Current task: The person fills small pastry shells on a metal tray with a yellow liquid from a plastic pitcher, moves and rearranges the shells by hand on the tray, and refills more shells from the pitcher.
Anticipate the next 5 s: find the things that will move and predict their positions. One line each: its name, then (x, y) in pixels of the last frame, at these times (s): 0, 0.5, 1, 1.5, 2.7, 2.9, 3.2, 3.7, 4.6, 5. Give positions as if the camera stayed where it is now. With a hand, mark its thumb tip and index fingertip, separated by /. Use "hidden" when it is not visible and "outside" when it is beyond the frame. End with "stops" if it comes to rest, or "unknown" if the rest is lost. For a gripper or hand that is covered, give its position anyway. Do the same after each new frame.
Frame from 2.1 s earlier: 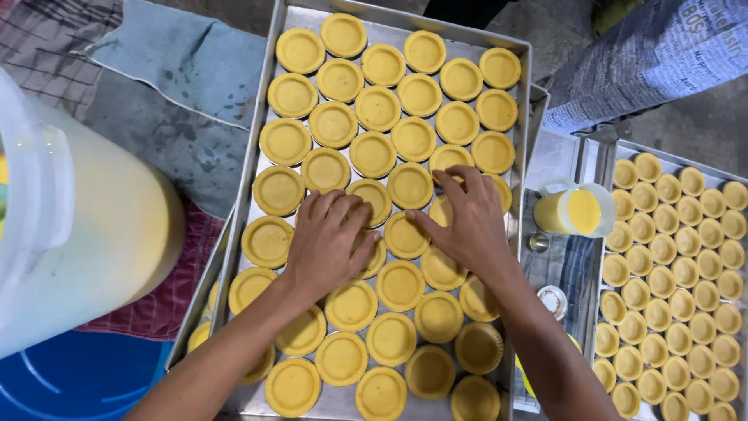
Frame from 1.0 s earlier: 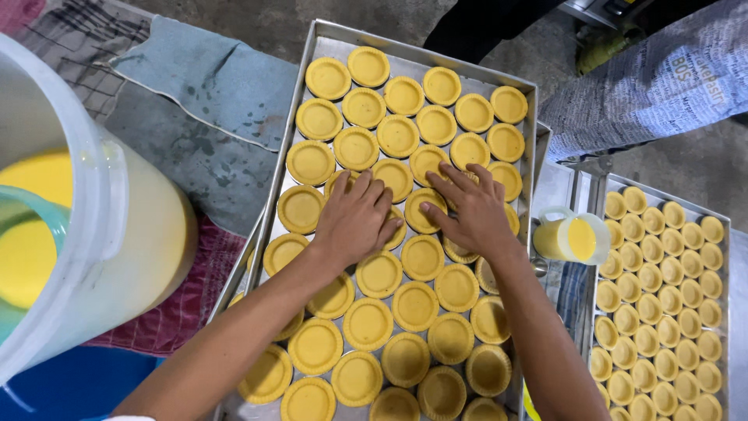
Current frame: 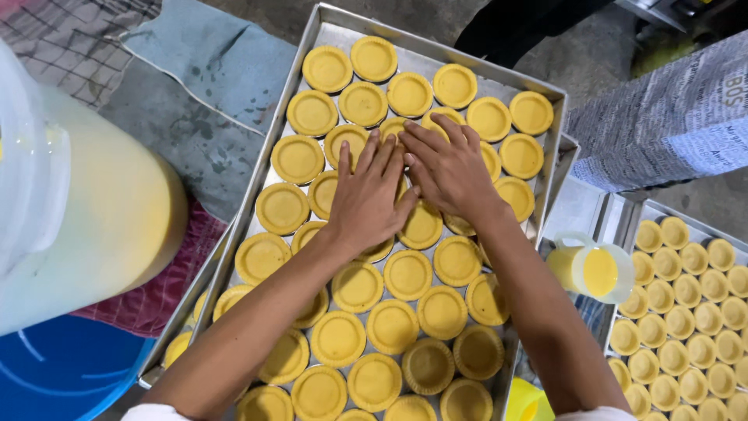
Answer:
yellow plastic pitcher: (528, 402) (528, 402) (528, 402) (528, 402) (528, 402) (528, 402) (528, 402) (528, 402) outside (539, 416)
left hand: (415, 190)/(402, 151) (266, 379)/(276, 342) outside (381, 417)/(379, 399) outside outside outside outside (519, 370)/(499, 308) (523, 356)/(503, 301)
right hand: (408, 160)/(403, 139) (373, 222)/(382, 209) outside/(430, 413) outside/(427, 405) outside outside outside outside outside outside

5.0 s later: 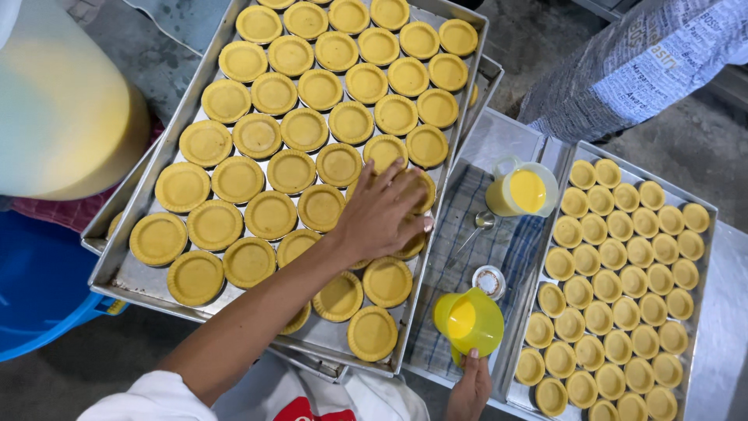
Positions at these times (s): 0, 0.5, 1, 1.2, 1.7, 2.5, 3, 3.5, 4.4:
yellow plastic pitcher: (470, 323) (521, 322) (301, 282) (220, 264) (173, 255) (176, 252) (214, 224) (201, 198) (228, 169)
left hand: (431, 220)/(423, 188) (407, 200)/(394, 169) (109, 252)/(109, 218) (115, 275)/(112, 220) (85, 253)/(102, 219) (83, 255)/(103, 237) (78, 234)/(99, 213) (98, 224)/(114, 207) (171, 221)/(165, 158)
right hand: (477, 353)/(465, 358) (524, 335)/(531, 323) (348, 293)/(353, 259) (241, 274)/(255, 241) (174, 270)/(192, 238) (175, 271)/(201, 238) (219, 223)/(250, 199) (198, 203)/(221, 181) (232, 154)/(249, 139)

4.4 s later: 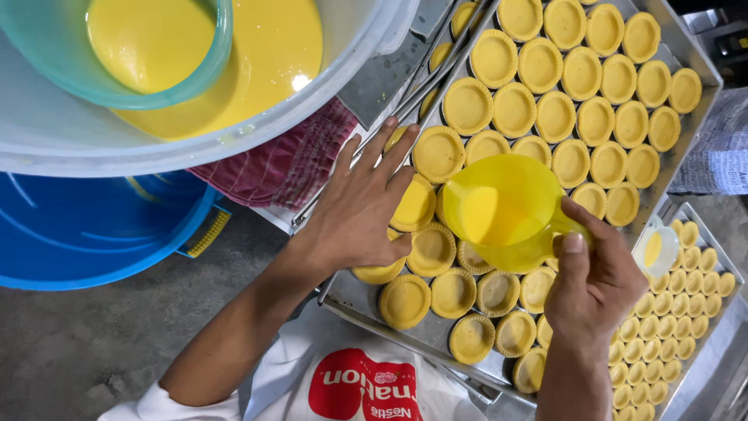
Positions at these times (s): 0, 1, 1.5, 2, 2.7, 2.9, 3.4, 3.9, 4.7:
yellow plastic pitcher: (504, 212) (522, 197) (452, 265) (452, 285) (488, 229) (493, 205) (526, 169) (548, 125) (547, 132)
left hand: (409, 240)/(413, 165) (374, 200)/(376, 195) (377, 201)/(375, 192) (377, 201)/(376, 191) (380, 199)/(393, 168) (379, 198)/(400, 153) (399, 168)/(415, 134) (407, 163)/(419, 131) (439, 105)/(443, 83)
right hand: (578, 232)/(573, 205) (601, 210)/(591, 184) (526, 294)/(518, 260) (526, 314)/(521, 278) (562, 257)/(556, 230) (554, 235)/(556, 209) (591, 190)/(584, 169) (588, 138)/(590, 112) (586, 151)/(590, 128)

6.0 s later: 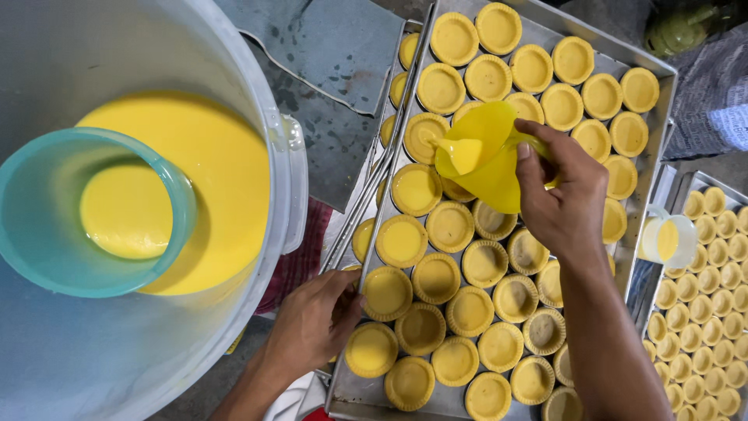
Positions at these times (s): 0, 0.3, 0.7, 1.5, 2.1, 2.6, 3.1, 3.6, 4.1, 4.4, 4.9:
yellow plastic pitcher: (485, 153) (487, 155) (504, 149) (495, 94) (506, 94) (570, 103) (590, 116) (581, 116) (553, 76) (521, 36) (514, 28)
left hand: (359, 301)/(361, 281) (362, 298)/(361, 280) (378, 280)/(364, 259) (421, 216)/(412, 184) (441, 172)/(424, 128) (453, 122)/(451, 46) (453, 123)/(455, 42) (453, 125)/(453, 48) (445, 117)/(440, 63) (413, 203)/(402, 164) (367, 274)/(372, 247)
right hand: (523, 147)/(520, 125) (520, 147)/(515, 127) (553, 135)/(544, 117) (530, 61)/(519, 50) (545, 63)/(533, 53) (660, 72)/(635, 62) (685, 87)/(658, 76) (671, 86)/(645, 74) (620, 44)/(600, 32) outside outside

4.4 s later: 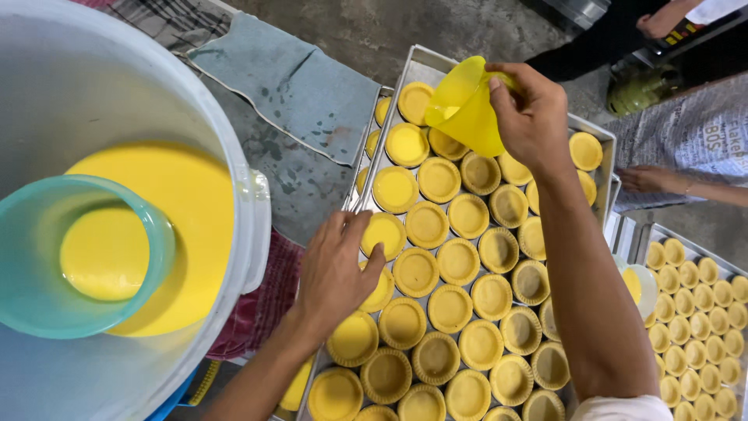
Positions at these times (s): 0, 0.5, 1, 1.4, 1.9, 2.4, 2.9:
yellow plastic pitcher: (467, 106) (462, 100) (476, 92) (510, 89) (497, 87) (505, 87) (511, 70)
left hand: (378, 246)/(369, 211) (332, 313)/(340, 287) (333, 317)/(340, 288) (328, 338)/(339, 290) stops
right hand: (496, 79)/(486, 71) (481, 66)/(471, 63) (502, 55)/(490, 48) (572, 44)/(550, 42) (515, 49)/(508, 48) (516, 50)/(508, 45) (512, 37)/(507, 31)

